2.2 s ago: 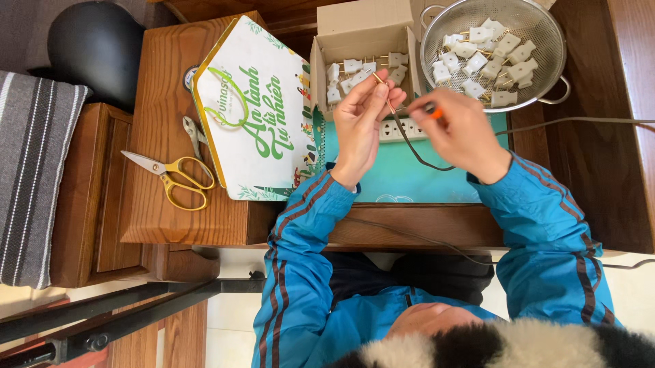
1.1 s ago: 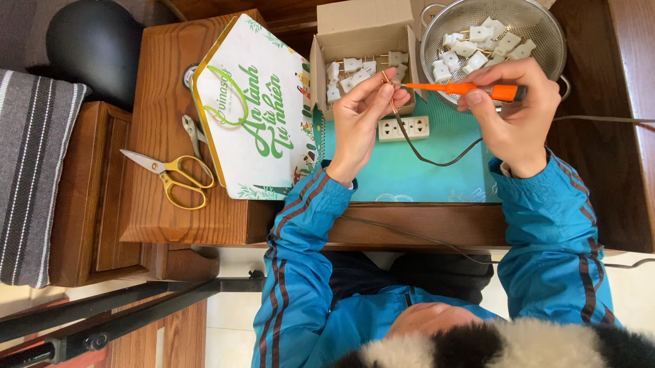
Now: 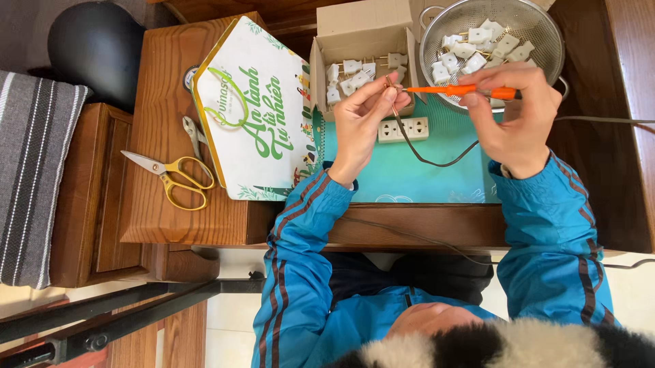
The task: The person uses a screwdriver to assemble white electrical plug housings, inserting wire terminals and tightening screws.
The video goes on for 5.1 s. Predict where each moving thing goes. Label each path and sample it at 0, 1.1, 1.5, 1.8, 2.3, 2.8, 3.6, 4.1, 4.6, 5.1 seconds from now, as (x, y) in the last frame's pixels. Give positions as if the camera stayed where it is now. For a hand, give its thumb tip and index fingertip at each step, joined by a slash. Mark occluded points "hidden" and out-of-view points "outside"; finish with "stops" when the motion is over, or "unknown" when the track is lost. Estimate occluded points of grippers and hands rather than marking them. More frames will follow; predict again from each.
orange screwdriver: (466, 91) (463, 90) (462, 86) (462, 89) (460, 85) (456, 90) (418, 124) (425, 126) (434, 119) (430, 118)
brass plug pin terminal: (391, 83) (388, 83) (389, 82) (389, 84) (386, 82) (385, 81) (390, 88) (363, 73) (410, 96) (402, 88)
left hand: (392, 95)/(390, 77) (391, 96)/(388, 76) (390, 95)/(388, 74) (390, 95)/(387, 75) (387, 93)/(385, 73) (386, 92)/(385, 74) (395, 95)/(396, 80) (367, 83)/(360, 57) (403, 100)/(410, 89) (401, 96)/(402, 86)
right hand: (467, 86)/(487, 86) (468, 89)/(484, 82) (470, 80)/(481, 78) (469, 86)/(483, 84) (466, 83)/(479, 78) (459, 87)/(469, 87) (406, 125)/(417, 128) (412, 126)/(414, 127) (420, 114)/(417, 115) (419, 116)/(415, 116)

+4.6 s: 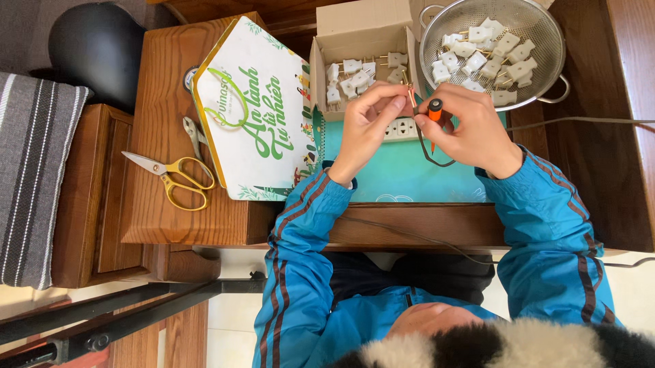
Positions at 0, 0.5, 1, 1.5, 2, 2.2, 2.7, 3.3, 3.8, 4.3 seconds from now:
orange screwdriver: (434, 118) (430, 117) (470, 86) (463, 92) (465, 84) (465, 83) (465, 81) (462, 83) stops
brown electrical wire: (428, 158) (428, 159) (422, 146) (422, 149) stops
brass plug pin terminal: (410, 95) (402, 87) (392, 78) stops
left hand: (403, 99)/(410, 88) (401, 96)/(402, 85) (390, 89)/(393, 81) stops
right hand: (420, 113)/(417, 114) (419, 115)/(416, 115) (482, 80)/(479, 79) (476, 92)/(477, 82) (471, 86)/(491, 70) (481, 82)/(490, 70) (487, 72)/(490, 73) (479, 81)/(486, 75) (475, 87)/(493, 70) (478, 80)/(493, 72)

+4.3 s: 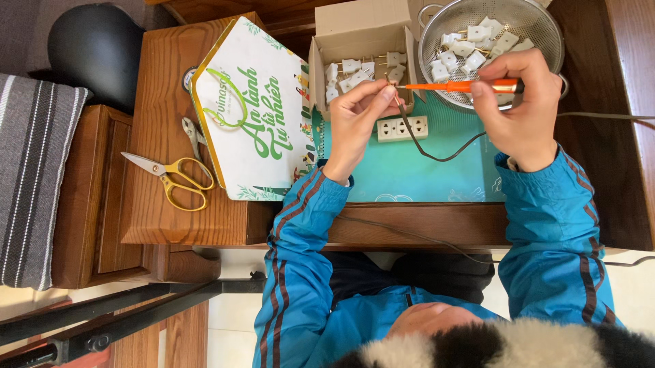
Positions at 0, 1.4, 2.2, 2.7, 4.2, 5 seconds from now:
orange screwdriver: (461, 86) (413, 134) (462, 89) (462, 90) (461, 88) (429, 115)
left hand: (391, 93)/(394, 84) (390, 89)/(395, 80) (389, 91)/(396, 84) (389, 92)/(395, 83) (390, 93)/(394, 82) (404, 98)/(406, 87)
right hand: (475, 80)/(490, 72) (400, 140)/(399, 135) (486, 88)/(483, 82) (483, 91)/(483, 83) (477, 84)/(488, 75) (415, 116)/(413, 110)

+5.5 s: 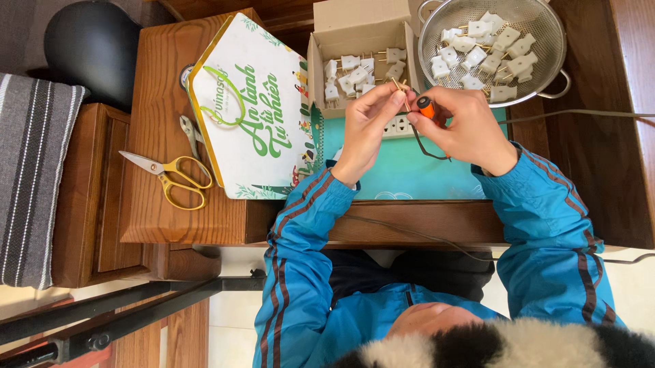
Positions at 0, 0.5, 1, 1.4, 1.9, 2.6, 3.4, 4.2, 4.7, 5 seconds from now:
orange screwdriver: (430, 114) (430, 115) (432, 114) (495, 84) (480, 90) (479, 87) (471, 89) (440, 109) (432, 115) (431, 117)
right hand: (417, 113)/(414, 110) (416, 114)/(414, 111) (417, 110)/(416, 106) (525, 93)/(520, 74) (507, 90)/(502, 77) (505, 86)/(502, 74) (495, 80)/(501, 76) (421, 111)/(423, 103) (413, 113)/(416, 120) (411, 118)/(415, 122)

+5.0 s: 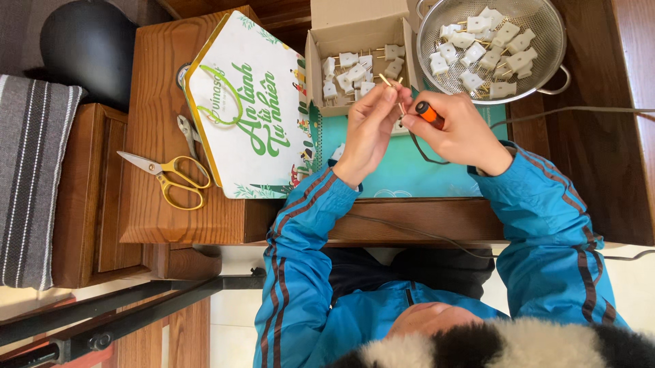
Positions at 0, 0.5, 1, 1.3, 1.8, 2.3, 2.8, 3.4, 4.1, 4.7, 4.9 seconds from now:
orange screwdriver: (430, 114) (428, 111) (410, 130) (436, 99) (462, 87) (462, 94) (462, 96) (462, 90) (464, 84) (461, 79) (462, 79)
brown electrical wire: (427, 159) (427, 157) (426, 165) (419, 174) stops
brass plug pin terminal: (386, 81) (369, 71) (364, 69) (372, 71) (381, 77) (384, 78) (385, 78) stops
left hand: (392, 92)/(402, 85) (376, 83)/(387, 75) (371, 83)/(380, 72) (376, 83)/(385, 73) (385, 90)/(394, 82) (386, 90)/(395, 82) (388, 90)/(398, 82) (390, 91)/(397, 79) (391, 92)/(394, 77) stops
right hand: (409, 115)/(414, 120) (403, 114)/(409, 115) (395, 136)/(411, 135) (415, 105)/(419, 99) (477, 89)/(473, 81) (480, 90)/(471, 85) (478, 94)/(471, 87) (473, 92)/(487, 82) (487, 73)/(490, 73) (480, 67)/(489, 77) (485, 69)/(495, 69)

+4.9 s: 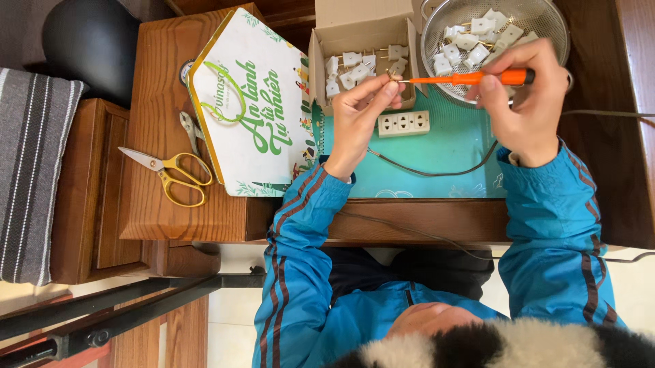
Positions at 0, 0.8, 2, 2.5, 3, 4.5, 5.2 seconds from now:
orange screwdriver: (467, 79) (461, 80) (458, 81) (493, 75) (453, 105) (446, 109) (447, 108)
brass plug pin terminal: (394, 78) (388, 75) (388, 74) (409, 84) hidden hidden hidden
left hand: (392, 90)/(396, 75) (389, 87)/(394, 74) (388, 88)/(391, 73) (404, 94)/(411, 84) (422, 111)/(430, 103) (414, 104)/(416, 91) (414, 105)/(415, 95)
right hand: (490, 69)/(499, 70) (480, 71)/(484, 81) (463, 77)/(475, 78) (490, 64)/(483, 69) (422, 101)/(425, 98) stops

